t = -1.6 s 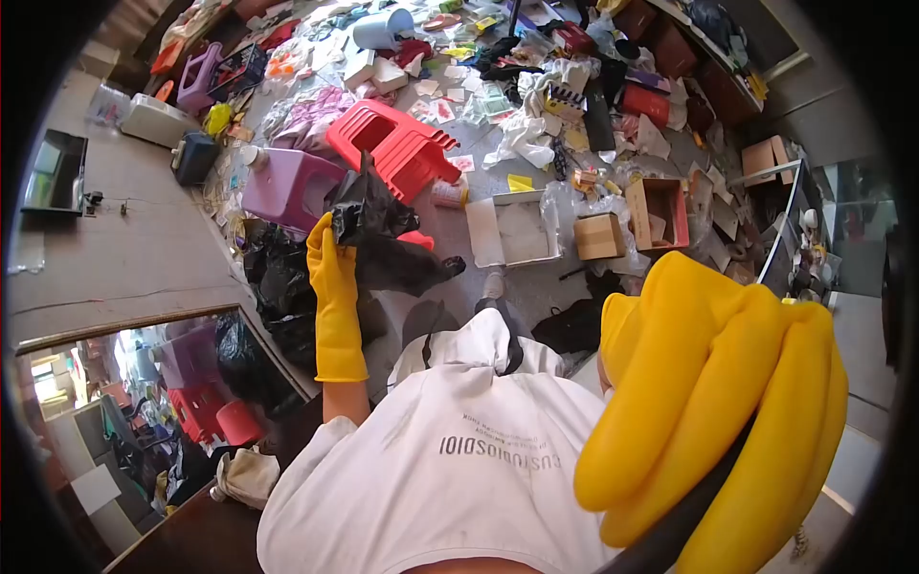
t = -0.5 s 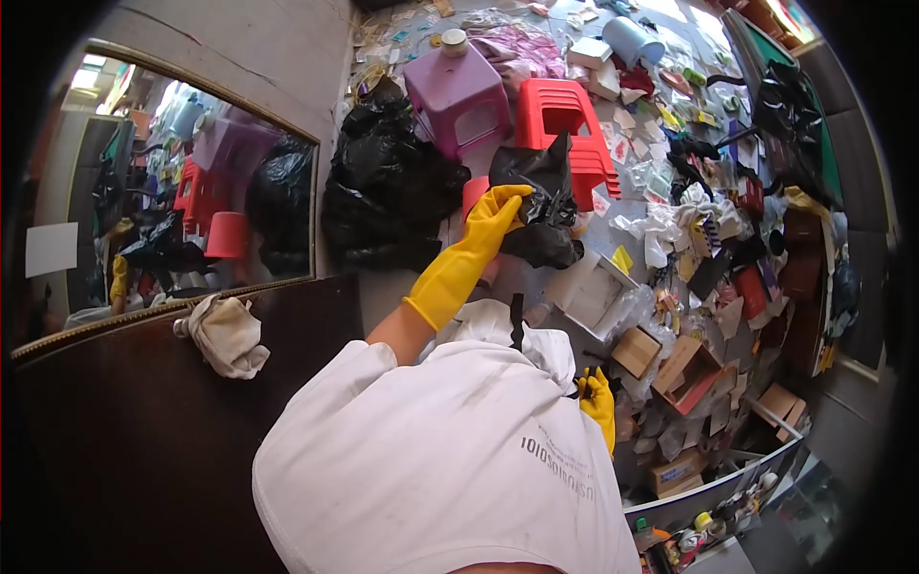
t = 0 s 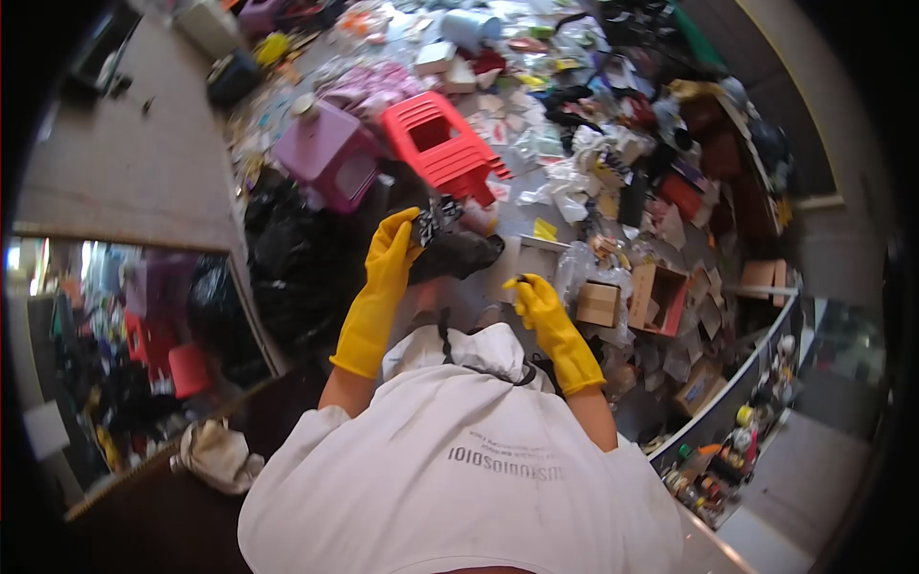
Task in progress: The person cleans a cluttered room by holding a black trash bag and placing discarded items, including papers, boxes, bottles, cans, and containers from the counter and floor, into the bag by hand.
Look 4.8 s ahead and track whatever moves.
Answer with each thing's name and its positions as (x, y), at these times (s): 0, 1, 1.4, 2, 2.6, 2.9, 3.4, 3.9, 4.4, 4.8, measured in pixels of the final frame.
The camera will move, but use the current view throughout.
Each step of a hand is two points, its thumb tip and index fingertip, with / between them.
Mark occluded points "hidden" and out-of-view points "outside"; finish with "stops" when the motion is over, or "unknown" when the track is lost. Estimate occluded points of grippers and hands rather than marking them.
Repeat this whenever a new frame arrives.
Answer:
black trash bag: (448, 238) (530, 271) (582, 307) (599, 298) (599, 285) (639, 300) (710, 344) (735, 345) stops
knife with pink handle: hidden hidden hidden hidden (672, 472) (672, 472) (672, 472) (672, 472) (672, 472) (706, 478)
slim black handheld device: (520, 284) (559, 426) (543, 442) (524, 460) hidden hidden hidden hidden hidden hidden
left hand: (405, 225)/(411, 213) (524, 222)/(534, 216) (604, 248)/(609, 243) (628, 241)/(629, 234) (623, 240)/(630, 224) (664, 250)/(680, 236) (739, 308)/(752, 300) (755, 322)/(765, 314) (757, 320)/(761, 314) (760, 312)/(758, 308)
right hand: (524, 283)/(513, 286) (564, 424)/(562, 415) (563, 451)/(558, 444) (523, 454)/(525, 448) (557, 466)/(548, 466) (615, 457)/(609, 454) (677, 464)/(675, 464) (665, 478)/(663, 479) (688, 463)/(681, 471) (686, 463)/(677, 469)

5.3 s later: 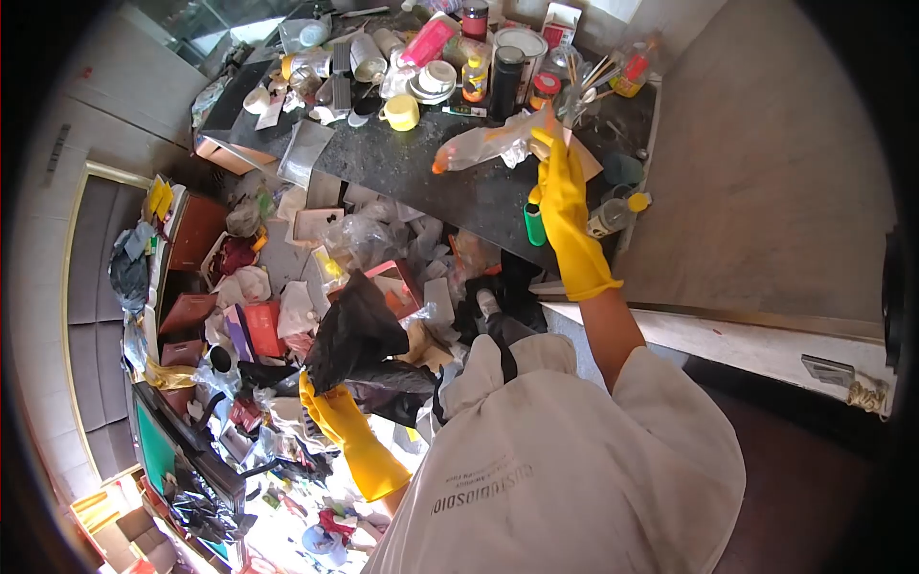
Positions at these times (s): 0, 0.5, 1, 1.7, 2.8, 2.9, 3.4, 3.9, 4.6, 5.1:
black trash bag: (362, 347) (378, 305) (396, 309) (384, 320) (372, 317) (363, 319) (345, 374) (318, 413) (315, 418) (304, 437)
clear plastic pouch with orange edges: (495, 143) (448, 168) stops
knife with pink handle: (550, 122) (498, 128) (543, 197) hidden (541, 190) stops
brown paper envelope: (582, 158) (582, 158) (582, 158) (563, 148) (542, 138) (480, 177) (392, 263) (392, 318) (422, 163) (505, 155)
left hand: (309, 390)/(305, 374) (380, 316)/(336, 303) (376, 346)/(366, 342) (357, 382)/(348, 386) (353, 372)/(338, 367) (357, 373)/(348, 365) (330, 412)/(321, 411) (313, 466)/(297, 465) (297, 516)/(285, 516) (278, 546)/(267, 537)
right hand: (559, 145)/(538, 138) (506, 154)/(468, 154) (544, 217)/(531, 222) (556, 156)/(573, 152) (564, 155)/(567, 156) (520, 196)/(529, 194) (433, 262)/(440, 252) (425, 298)/(423, 285) (458, 182)/(455, 180) (318, 340)/(298, 281)

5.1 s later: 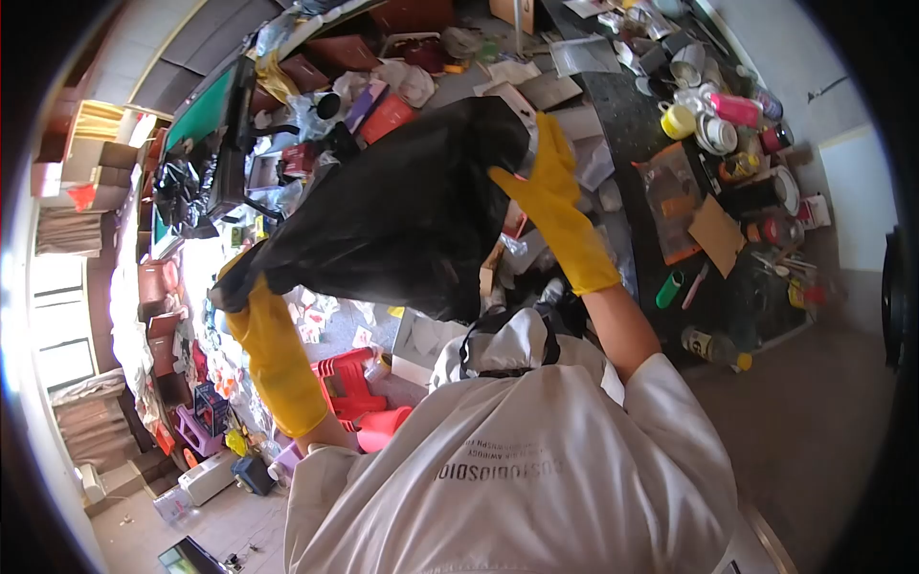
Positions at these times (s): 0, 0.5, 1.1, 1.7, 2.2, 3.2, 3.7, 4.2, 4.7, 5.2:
black trash bag: (402, 215) (320, 220) (424, 219) (519, 244) (542, 228) (502, 187) (545, 147) (544, 149) (562, 167) (432, 197)
clear plastic pouch with orange edges: (672, 198) (672, 198) (672, 198) (672, 198) (672, 198) (672, 198) (690, 196) (717, 141) hidden hidden
brown paper envelope: (717, 235) (717, 235) (717, 235) (723, 229) (725, 222) (510, 207) (549, 155) (562, 128) (566, 167) (485, 204)
left hand: (250, 272)/(247, 254) (173, 265)/(171, 257) (329, 208)/(289, 155) (435, 179)/(432, 172) (438, 214)/(450, 198) (401, 217)/(408, 190) (472, 166)/(463, 161) (483, 166)/(485, 145) (505, 182)/(498, 175) (329, 174)/(332, 181)
right hand: (498, 168)/(542, 118) (432, 83)/(435, 71) (587, 218)/(557, 195) (703, 256)/(723, 246) (731, 244)/(732, 240) (667, 221)/(700, 211) (677, 210)/(682, 202) (721, 172)/(727, 166) (505, 188)/(509, 185) (656, 97)/(638, 90)

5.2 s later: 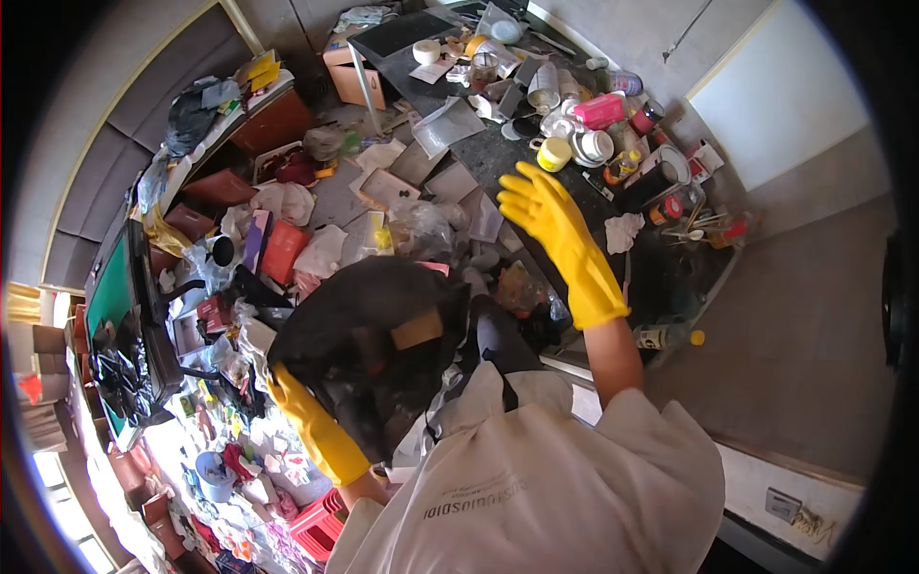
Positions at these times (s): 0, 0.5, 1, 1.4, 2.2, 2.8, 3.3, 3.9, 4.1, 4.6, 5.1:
black trash bag: (370, 344) (374, 289) (377, 221) (386, 190) (393, 231) (386, 196) (380, 169) (362, 227) (371, 226) (387, 282) (401, 266)
brown paper envelope: (418, 329) (388, 261) (382, 195) (391, 166) hidden hidden hidden hidden hidden hidden hidden
long gray box: (514, 93) (514, 93) (521, 64) (486, 80) hidden hidden hidden hidden hidden hidden hidden
left hand: (272, 362)/(274, 362) (305, 276)/(295, 290) (299, 226)/(292, 241) (308, 183)/(312, 187) (319, 226)/(314, 219) (320, 199)/(313, 198) (319, 180)/(304, 167) (246, 282)/(241, 284) (257, 283)/(257, 279) (286, 306)/(287, 307) (307, 274)/(302, 277)
right hand: (541, 177)/(521, 172) (498, 95)/(515, 99) (525, 73)/(512, 72) (496, 101)/(477, 102) (498, 140)/(501, 140) (512, 114)/(516, 108) (421, 180)/(417, 166) (412, 120)/(420, 126) (420, 114)/(424, 114) (529, 151)/(543, 139) (539, 145)/(552, 139)

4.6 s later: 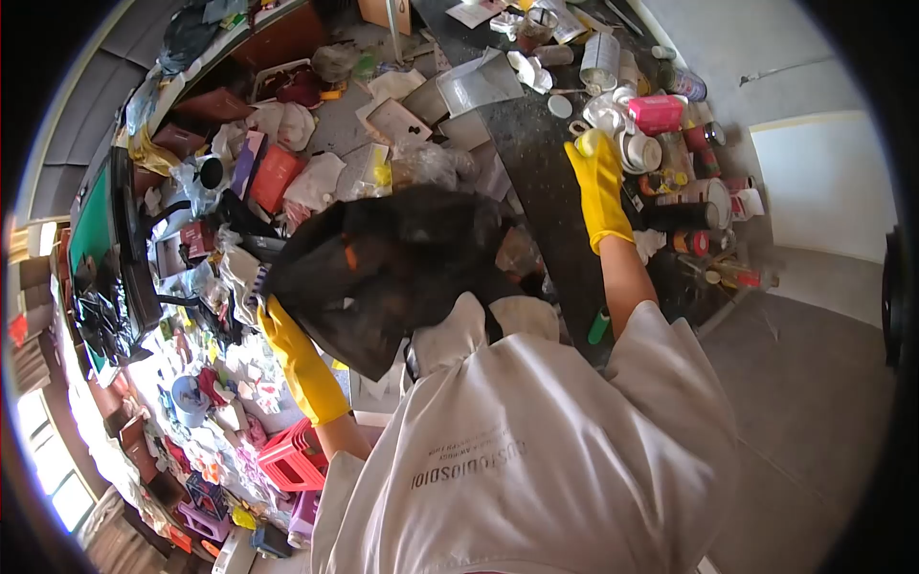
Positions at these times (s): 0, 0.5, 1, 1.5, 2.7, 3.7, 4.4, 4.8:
black trash bag: (381, 273) (398, 255) (427, 247) (410, 238) (421, 235) (425, 246) (432, 227) (422, 229)
yellow lidded cup: (589, 142) (589, 141) (405, 227) hidden hidden hidden hidden hidden
small white cup stack: (645, 152) (645, 152) (645, 152) (645, 152) (610, 163) hidden hidden hidden
white bowls with spoon: (632, 152) (632, 152) (632, 152) (632, 152) (632, 152) (632, 152) (617, 168) (469, 232)
left hand: (267, 297)/(268, 291) (290, 263)/(286, 259) (336, 240)/(333, 231) (313, 272)/(303, 259) (313, 240)/(312, 227) (312, 252)/(283, 242) (328, 237)/(321, 233) (352, 238)/(350, 230)
right hand: (571, 146)/(590, 135) (582, 136)/(598, 131) (427, 224)/(439, 197) (647, 140)/(660, 148) (638, 159)/(600, 149) (564, 175)/(539, 181) (619, 182)/(621, 177) (490, 235)/(484, 227)

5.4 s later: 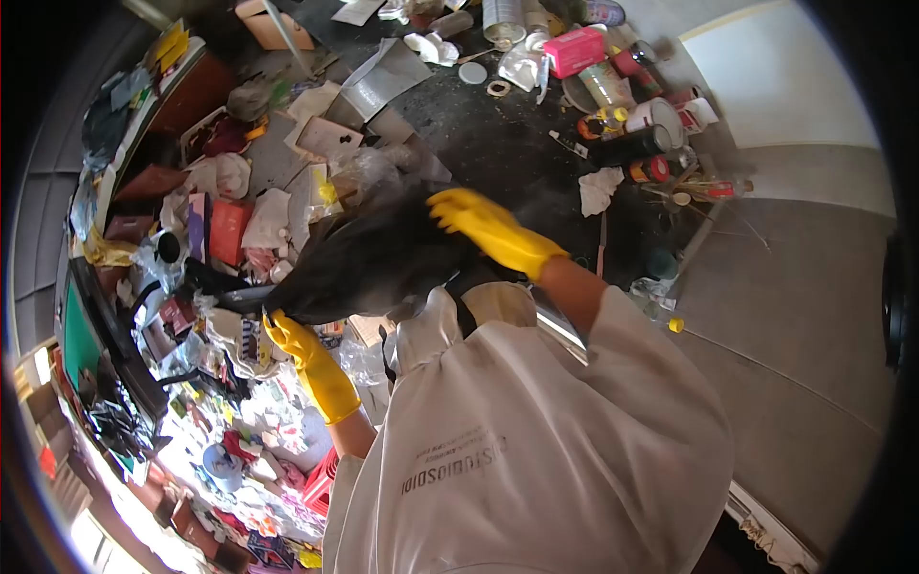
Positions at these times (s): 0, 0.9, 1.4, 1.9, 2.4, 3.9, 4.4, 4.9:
black trash bag: (373, 258) (380, 234) (361, 251) (376, 252) (384, 233) (350, 258) (396, 242) (405, 222)
orange bottle with yellow cap: (602, 125) (530, 89) (419, 243) hidden hidden hidden hidden hidden
left hand: (290, 310)/(268, 301) (295, 280)/(291, 274) (307, 279)/(305, 272) (302, 294)/(282, 290) (305, 271)/(287, 261) (302, 289)/(291, 285) (299, 276)/(286, 275) (300, 265)/(286, 263)
right hand: (452, 212)/(439, 205) (572, 83)/(566, 83) (429, 214)/(432, 217) (478, 189)/(474, 175) (639, 128)/(661, 126) (352, 249)/(340, 232) (617, 234)/(621, 229) (687, 193)/(668, 197)

